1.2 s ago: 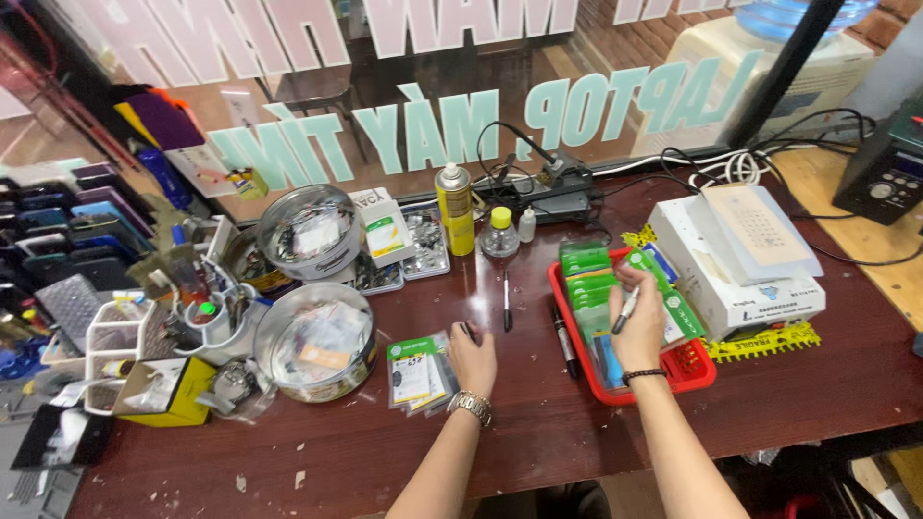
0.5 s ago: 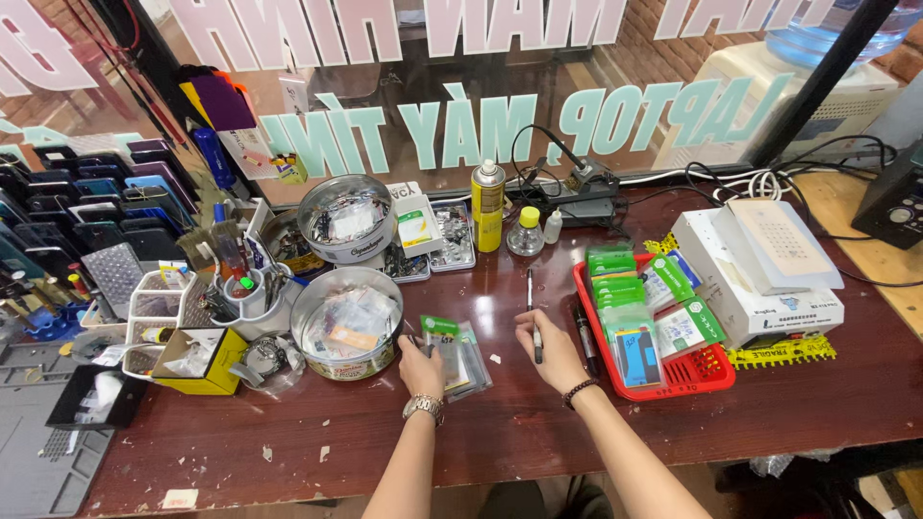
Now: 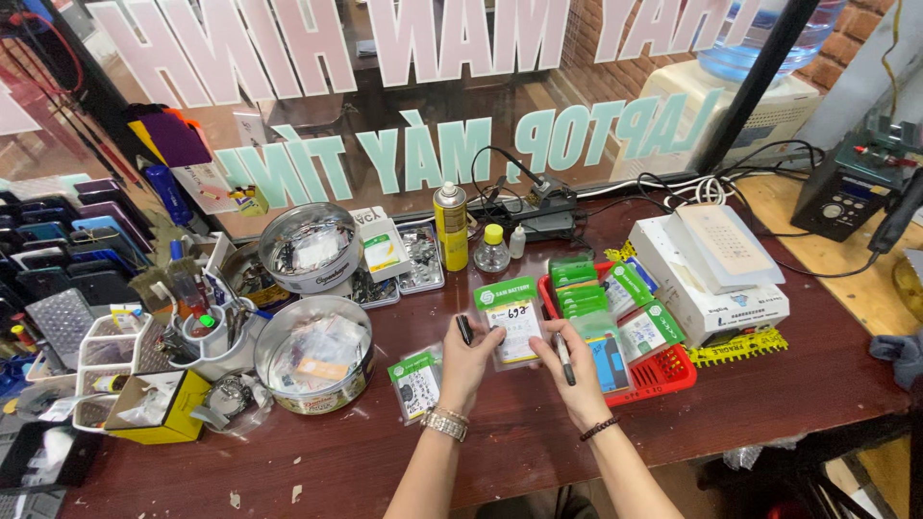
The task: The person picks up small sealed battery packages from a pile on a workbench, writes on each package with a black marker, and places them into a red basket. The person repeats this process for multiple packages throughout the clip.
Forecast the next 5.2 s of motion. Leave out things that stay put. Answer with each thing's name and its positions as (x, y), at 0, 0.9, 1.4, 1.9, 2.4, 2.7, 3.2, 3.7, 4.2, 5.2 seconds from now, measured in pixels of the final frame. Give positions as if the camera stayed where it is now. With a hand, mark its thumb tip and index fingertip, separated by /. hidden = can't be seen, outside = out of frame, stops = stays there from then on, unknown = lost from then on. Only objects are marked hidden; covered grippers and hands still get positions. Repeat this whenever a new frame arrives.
black marker pen: (564, 358) (620, 330) (614, 331) (621, 334) (626, 331) (624, 328) (627, 348) (666, 315) (646, 321) (524, 351)
black marker cap: (464, 329) (513, 328) (513, 326) (518, 329) (518, 329) (518, 330) (516, 324) (608, 340) hidden hidden
green and white battery package with blue back: (511, 320) (552, 341) (550, 341) (556, 342) (557, 342) (558, 342) (553, 323) (629, 321) (629, 341) (647, 332)
left hand: (501, 327)/(481, 325) (540, 335)/(539, 313) (540, 336)/(537, 320) (546, 338)/(542, 320) (545, 337)/(541, 320) (546, 338)/(542, 320) (545, 326)/(535, 319) (615, 355)/(601, 301) (444, 366)/(402, 358) (444, 382)/(396, 364)
right hand: (531, 339)/(534, 330) (568, 327)/(572, 325) (562, 332)/(570, 334) (569, 329)/(575, 329) (572, 326)/(576, 326) (573, 324)/(579, 325) (601, 313)/(593, 303) (642, 303)/(654, 292) (636, 302)/(643, 295) (504, 348)/(498, 344)

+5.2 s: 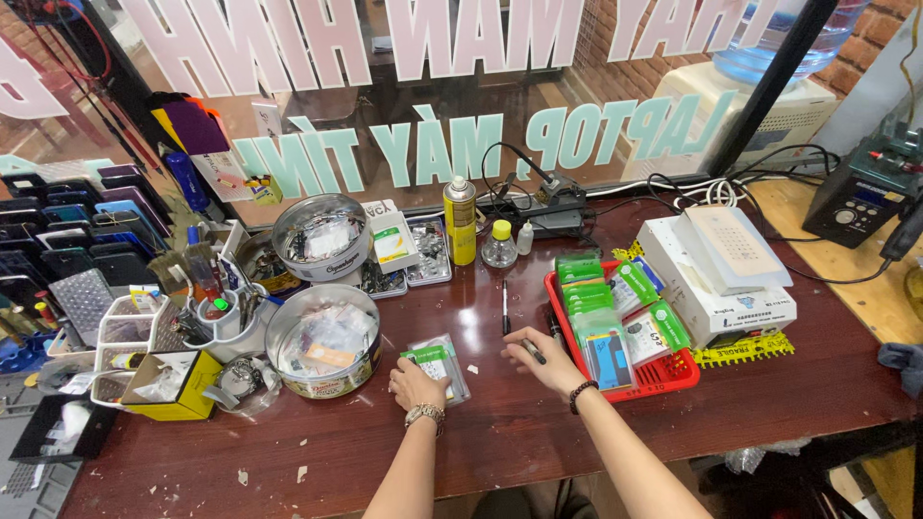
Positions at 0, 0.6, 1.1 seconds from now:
black marker pen: (531, 349) (577, 331) (603, 337)
green and white battery package covered in handwriting: (431, 369) (524, 314) (543, 312)
left hand: (450, 377)/(403, 358) (507, 313)/(482, 306) (522, 310)/(494, 304)
right hand: (510, 345)/(505, 341) (544, 319)/(538, 307) (564, 318)/(556, 304)

